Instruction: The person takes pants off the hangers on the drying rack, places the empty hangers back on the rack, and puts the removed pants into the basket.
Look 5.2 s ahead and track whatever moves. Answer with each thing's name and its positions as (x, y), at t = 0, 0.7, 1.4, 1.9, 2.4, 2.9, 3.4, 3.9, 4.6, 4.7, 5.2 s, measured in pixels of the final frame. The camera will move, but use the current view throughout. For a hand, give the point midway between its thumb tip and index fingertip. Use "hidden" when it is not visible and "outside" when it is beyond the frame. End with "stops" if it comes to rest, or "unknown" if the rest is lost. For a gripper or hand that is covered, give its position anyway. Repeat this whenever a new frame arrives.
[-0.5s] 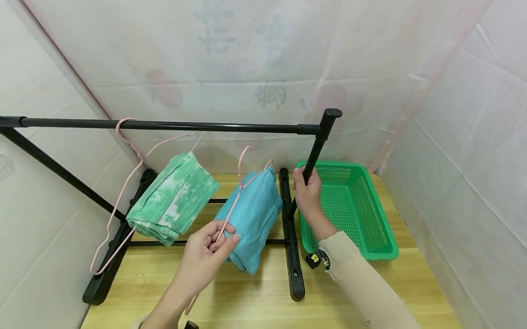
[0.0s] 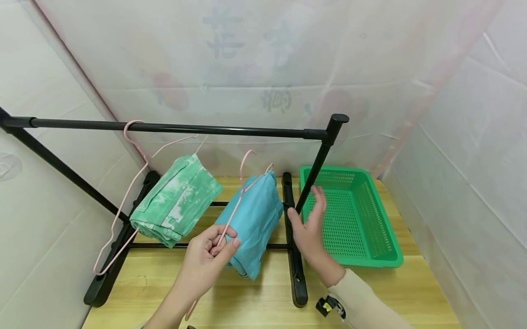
left hand: (240, 242) (243, 243) (243, 243) (243, 245) (239, 244) (239, 244) (236, 242) (232, 239) (226, 234) (227, 234) (230, 230)
right hand: (306, 198) (281, 223) (283, 220) (275, 220) (274, 221) (275, 220) (276, 216) (274, 218) (274, 211) (275, 209) (276, 207)

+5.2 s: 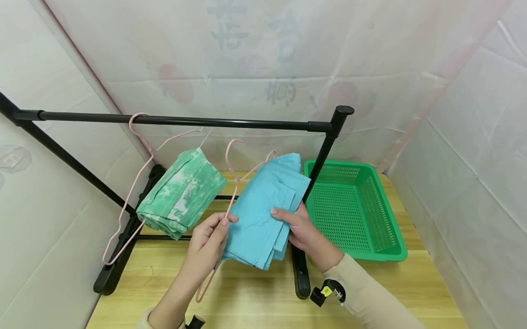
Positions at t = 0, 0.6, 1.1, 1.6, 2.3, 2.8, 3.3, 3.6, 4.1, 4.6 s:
light blue folded pants: (265, 213) (265, 214) (263, 214) (262, 216) (263, 219) (261, 221) (263, 221) (263, 223) stops
pink wire hanger: (232, 201) (228, 197) (226, 197) (227, 197) (223, 198) (223, 200) (219, 201) (218, 201) (221, 200) (222, 203)
left hand: (234, 223) (231, 218) (230, 216) (231, 213) (227, 210) (226, 209) (222, 210) (222, 209) (228, 214) (228, 215)
right hand: (279, 201) (280, 201) (277, 203) (276, 205) (279, 204) (275, 210) (278, 209) (277, 215) stops

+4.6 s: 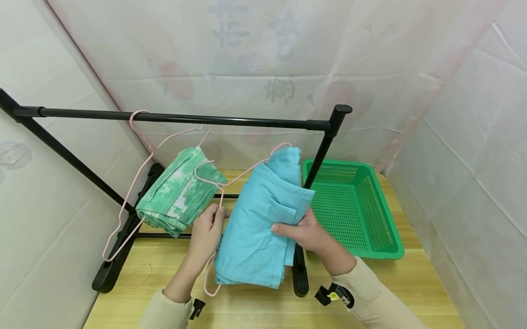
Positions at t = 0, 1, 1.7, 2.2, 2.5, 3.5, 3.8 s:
light blue folded pants: (262, 223) (273, 215) (281, 211) (284, 212) (283, 214) (284, 215) (288, 214)
right hand: (275, 215) (290, 211) (301, 205) (305, 205) (307, 205) (314, 205) (320, 206)

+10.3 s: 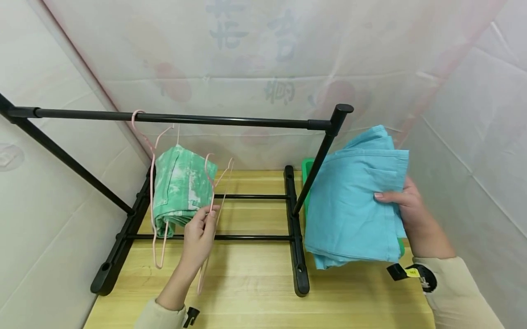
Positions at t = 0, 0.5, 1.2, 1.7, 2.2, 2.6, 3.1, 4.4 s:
light blue folded pants: (357, 200) (347, 198) (341, 196) (341, 200) (342, 202) (341, 205) (341, 207) (341, 215)
right hand: (383, 181) (375, 173) (366, 173) (367, 176) (370, 177) (371, 179) (372, 180) (363, 188)

